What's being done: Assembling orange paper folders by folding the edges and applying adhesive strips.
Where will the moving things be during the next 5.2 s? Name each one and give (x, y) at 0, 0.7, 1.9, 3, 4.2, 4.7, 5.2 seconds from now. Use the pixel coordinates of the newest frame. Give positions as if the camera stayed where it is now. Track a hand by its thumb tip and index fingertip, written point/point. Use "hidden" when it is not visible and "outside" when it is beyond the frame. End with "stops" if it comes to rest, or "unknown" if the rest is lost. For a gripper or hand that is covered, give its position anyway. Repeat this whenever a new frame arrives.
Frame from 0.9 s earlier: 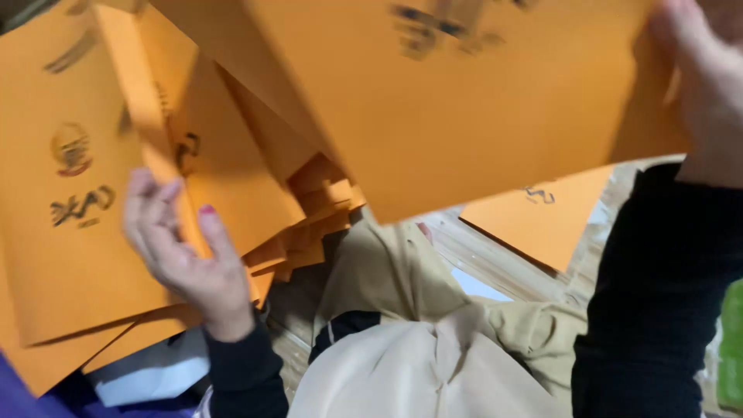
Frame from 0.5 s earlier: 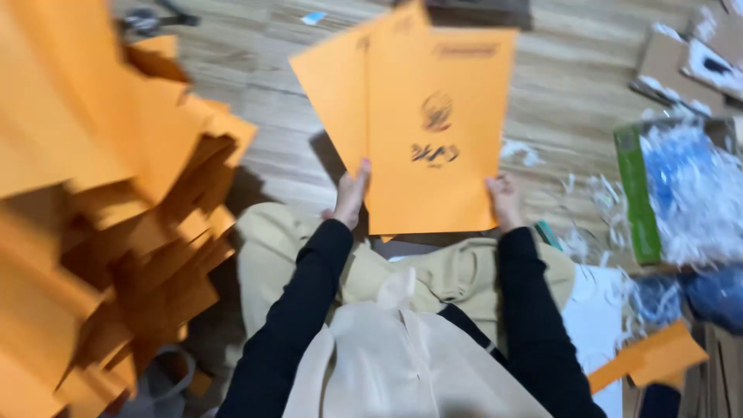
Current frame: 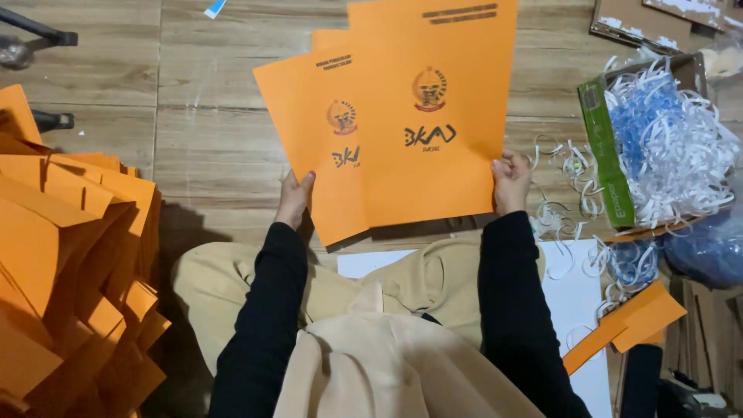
stack of orange folders: (401, 122) (353, 113) (364, 92) (377, 140) (395, 58) stops
single orange folder with logo: hidden hidden hidden hidden outside outside (332, 80)
left hand: (314, 170)/(310, 161) (317, 142)/(305, 127) (326, 152)/(310, 141) (319, 154)/(315, 152) (291, 240)/(289, 225) (262, 267)/(266, 249) (191, 244)/(175, 236)
right hand: (492, 161)/(495, 151) (423, 162)/(432, 151) (433, 166)/(439, 151) (414, 162)/(426, 151) outside outside (430, 109)/(432, 101)

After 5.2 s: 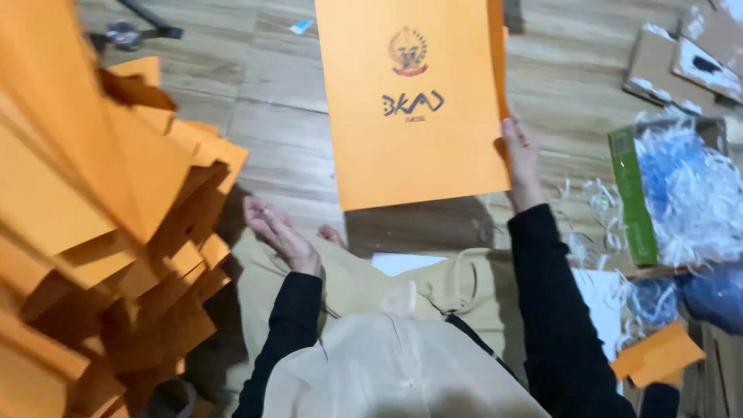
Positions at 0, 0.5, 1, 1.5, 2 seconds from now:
single orange folder with logo: (414, 87) (410, 133) (407, 130) (412, 124) (400, 130)
left hand: (274, 206)/(258, 199) (442, 212)/(438, 173) (441, 214)/(429, 173) (429, 182)/(429, 176) (432, 209)/(442, 180)
right hand: (498, 120)/(497, 116) (459, 176)/(460, 169) (456, 179)/(457, 171) (441, 186)/(447, 176) (441, 184)/(450, 178)

